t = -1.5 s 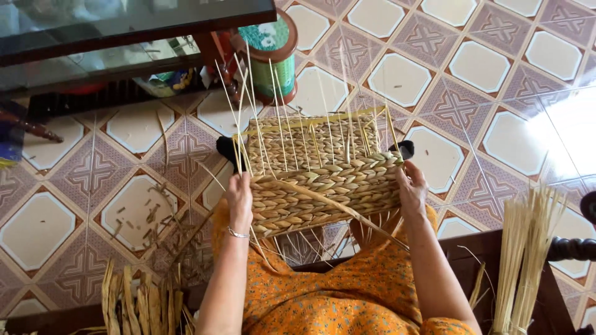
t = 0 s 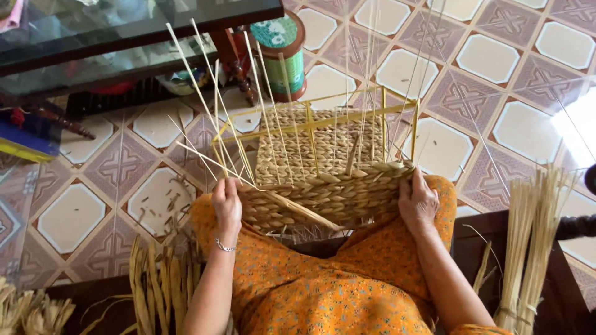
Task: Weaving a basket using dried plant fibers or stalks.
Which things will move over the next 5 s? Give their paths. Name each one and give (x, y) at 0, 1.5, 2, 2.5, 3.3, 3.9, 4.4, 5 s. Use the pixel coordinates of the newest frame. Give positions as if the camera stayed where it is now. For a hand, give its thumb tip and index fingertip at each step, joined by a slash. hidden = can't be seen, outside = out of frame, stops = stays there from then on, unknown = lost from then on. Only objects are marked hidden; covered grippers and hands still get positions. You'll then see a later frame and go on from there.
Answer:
partly woven basket on a wire frame: (321, 177) (322, 181) (322, 181) (330, 179) (340, 168) (317, 174) (317, 174) (324, 179)
long tan dried stalk: hidden hidden hidden hidden hidden outside outside (235, 289)
greenish dried stalk with a dark tip: hidden hidden hidden hidden hidden (186, 276) (254, 237) (369, 165)
left hand: (229, 181)/(237, 183) (240, 182)/(242, 180) (242, 186)/(243, 182) (247, 180)/(247, 174) (166, 264)/(165, 261) (191, 283)/(186, 285) (246, 258)/(246, 254) (268, 192)/(264, 183)
right hand: (403, 180)/(416, 166) (393, 188)/(404, 180) (392, 184)/(400, 176) (398, 186)/(408, 177) (404, 185)/(413, 171) (336, 198)/(332, 197) (264, 240)/(258, 238) (379, 162)/(375, 155)

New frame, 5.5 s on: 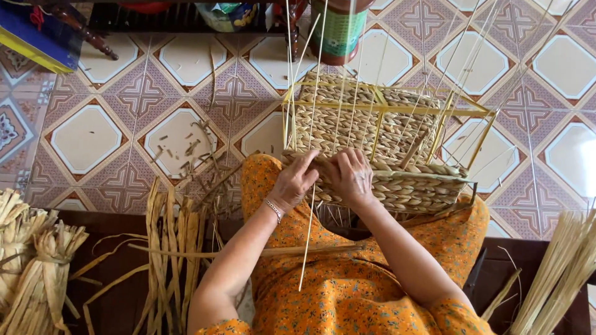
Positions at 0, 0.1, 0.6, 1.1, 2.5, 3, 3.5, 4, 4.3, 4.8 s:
partly woven basket on a wire frame: (380, 167) (381, 169) (380, 167) (378, 166) (373, 165) (370, 162) (372, 159) (371, 162) (373, 165) (368, 164)
greenish dried stalk with a dark tip: (396, 173) (397, 174) (402, 171) (410, 176) (442, 172) (420, 184) (428, 190) (418, 180) (462, 145) (424, 176)
left hand: (317, 169)/(319, 154) (319, 167)/(319, 159) (322, 145)/(324, 141) (327, 160)/(333, 156) (328, 165)/(328, 158) (324, 156)/(322, 155) (329, 154)/(335, 148) (330, 168)/(341, 156) (333, 166)/(343, 161) (352, 169)/(339, 168)
right hand: (325, 164)/(335, 163) (325, 162)/(336, 163) (338, 182)/(346, 168) (353, 190)/(364, 183) (377, 166)/(379, 168) (351, 167)/(364, 168) (360, 194)/(370, 177) (382, 162)/(384, 165) (358, 158)/(357, 157) (383, 170)/(381, 175)

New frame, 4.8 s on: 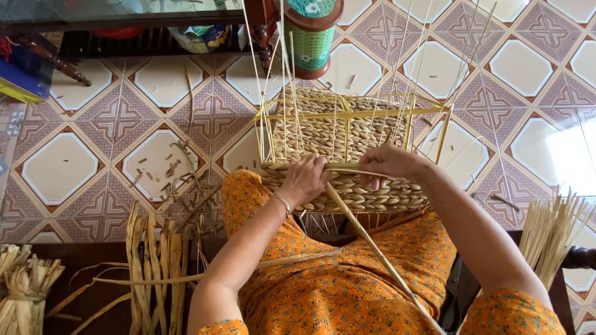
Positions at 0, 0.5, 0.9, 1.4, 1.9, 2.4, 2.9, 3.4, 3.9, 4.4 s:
greenish dried stalk with a dark tip: (400, 173) (396, 179) (401, 204) (398, 200) (380, 200) (386, 201) (387, 201) (409, 212) (385, 169) (338, 111)
left hand: (333, 172)/(322, 171) (320, 167)/(321, 167) (324, 154)/(321, 150) (328, 163)/(330, 161) (342, 181)/(330, 176) (336, 168)/(329, 172) (327, 166)/(328, 166) (334, 154)/(332, 143) (334, 173)/(341, 162) (337, 157)/(330, 148)
right hand: (362, 170)/(361, 175) (335, 172)/(346, 170) (344, 175)/(355, 175) (378, 187)/(372, 182) (371, 159)/(373, 159) (376, 157)/(378, 158) (348, 168)/(360, 164) (357, 176)/(363, 172) (383, 172)/(379, 170) (350, 160)/(350, 163)

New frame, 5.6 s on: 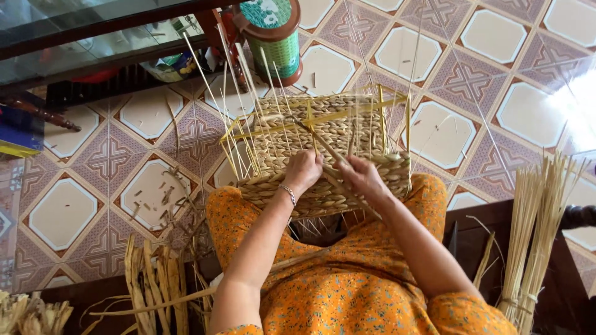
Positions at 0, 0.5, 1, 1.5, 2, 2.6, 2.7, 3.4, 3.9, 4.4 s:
greenish dried stalk with a dark tip: (317, 140) (358, 180) (371, 180) (377, 184) (401, 183) (412, 162) (414, 166) (374, 167) (376, 163) (377, 161)
black scissors: (453, 266) (453, 266) (453, 266) (443, 273) (441, 276) (446, 242) (446, 232) (463, 263) (449, 262) (453, 277)
left hand: (322, 155)/(316, 160) (314, 159)/(312, 160) (313, 160)/(304, 165) (318, 164)/(304, 166) (356, 194)/(367, 169) (371, 175)/(371, 172) (372, 178)/(371, 177) (320, 164)/(319, 153) (318, 154)/(318, 152) (316, 159)/(323, 160)
right hand: (342, 162)/(338, 167) (378, 184)/(372, 184) (429, 190)/(423, 186) (429, 287)/(443, 286) (426, 298)/(443, 283) (433, 251)/(428, 228) (432, 240)/(425, 217) (449, 271)/(470, 260) (441, 266)/(453, 269) (372, 178)/(364, 169)

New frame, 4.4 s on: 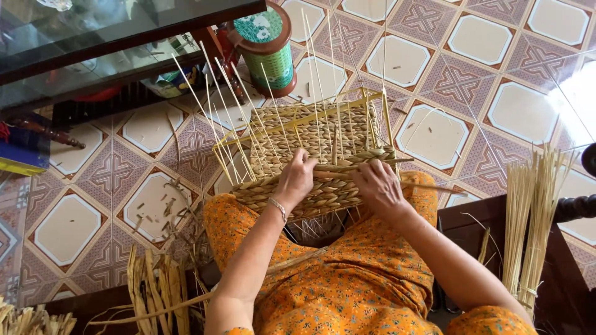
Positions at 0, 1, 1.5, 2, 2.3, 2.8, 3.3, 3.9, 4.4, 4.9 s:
greenish dried stalk with a dark tip: (365, 165) (357, 186) (360, 189) (366, 166) (346, 151) (336, 162) (344, 150) (356, 143) (363, 159) (367, 155)
left hand: (307, 166)/(314, 166) (315, 168)/(314, 163) (317, 156)/(311, 149) (319, 169)/(331, 161) (332, 177)/(330, 175) (344, 182)/(329, 176) (332, 170)/(328, 167) (330, 169)/(325, 149) (322, 167)/(322, 168) (325, 150)/(323, 143)
right hand: (361, 182)/(352, 173) (331, 167)/(342, 165) (342, 166)/(349, 163) (358, 164)/(359, 163) (338, 153)/(338, 146) (350, 152)/(351, 160) (339, 142)/(343, 144) (348, 155)/(345, 146) (344, 160)/(359, 159) (344, 168)/(346, 148)

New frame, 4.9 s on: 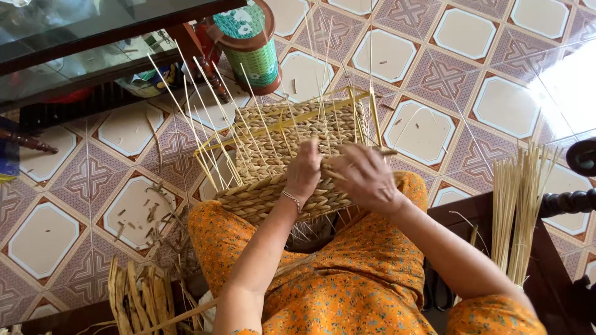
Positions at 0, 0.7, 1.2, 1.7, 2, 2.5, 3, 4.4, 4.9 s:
greenish dried stalk with a dark tip: (361, 156) (367, 157) (364, 191) (359, 190) (362, 174) (359, 165) (348, 144) (361, 150) (370, 154)
left hand: (318, 151)/(316, 144) (326, 173)/(331, 160) (344, 172)/(332, 167) (329, 164)/(330, 164) (324, 160)/(324, 158) (328, 152)/(322, 144) (322, 158)/(314, 142) (336, 156)/(335, 159) (292, 156)/(290, 150)
right hand: (338, 171)/(340, 151) (339, 159)/(338, 155) (348, 159)/(359, 166) (333, 167)/(338, 154) (336, 159)/(349, 154) (343, 170)/(350, 167) (340, 157)/(343, 154) (354, 145)/(366, 148) (365, 150)/(374, 153)

